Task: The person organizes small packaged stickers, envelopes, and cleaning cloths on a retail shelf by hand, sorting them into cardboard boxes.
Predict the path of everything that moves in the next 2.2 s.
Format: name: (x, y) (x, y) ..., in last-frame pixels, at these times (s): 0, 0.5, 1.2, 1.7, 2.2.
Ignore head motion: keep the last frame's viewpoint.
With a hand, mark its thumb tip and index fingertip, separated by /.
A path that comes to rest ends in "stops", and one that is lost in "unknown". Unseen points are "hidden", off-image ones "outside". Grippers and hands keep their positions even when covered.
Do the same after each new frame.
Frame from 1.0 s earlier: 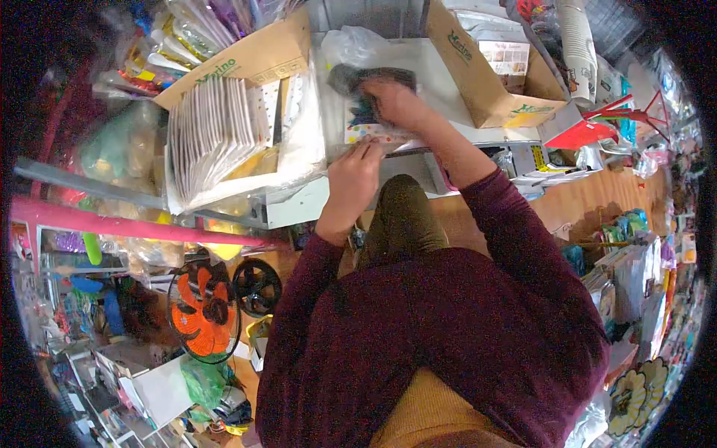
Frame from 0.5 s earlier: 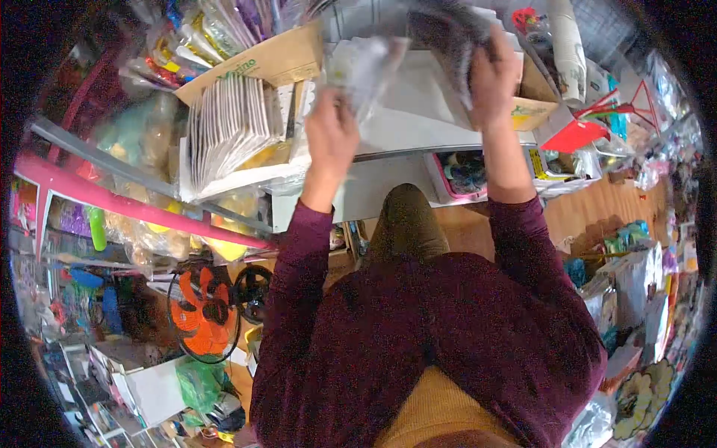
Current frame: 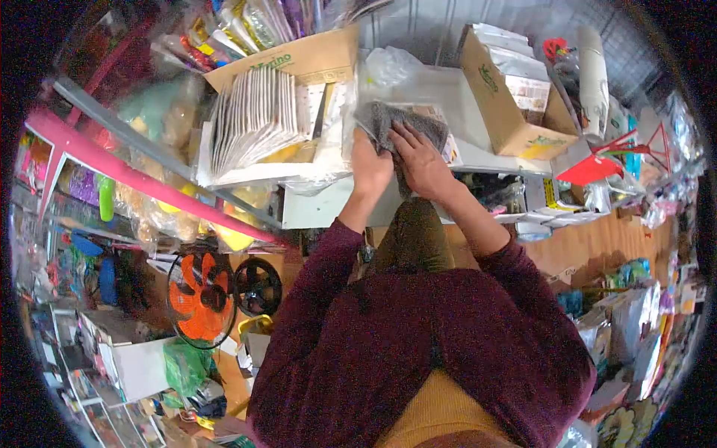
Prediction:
dark gray cleaning cloth: (403, 127) (452, 111) (450, 106) (452, 107) (466, 114)
flat white printed packet: (423, 125) (418, 128) (570, 71) (545, 81) (534, 94)
left hand: (384, 143)/(373, 125) (381, 138)/(372, 121) (546, 27)/(558, 19) (537, 44)/(546, 41) (541, 77)/(561, 64)
right hand: (403, 155)/(393, 129) (448, 120)/(444, 106) stops

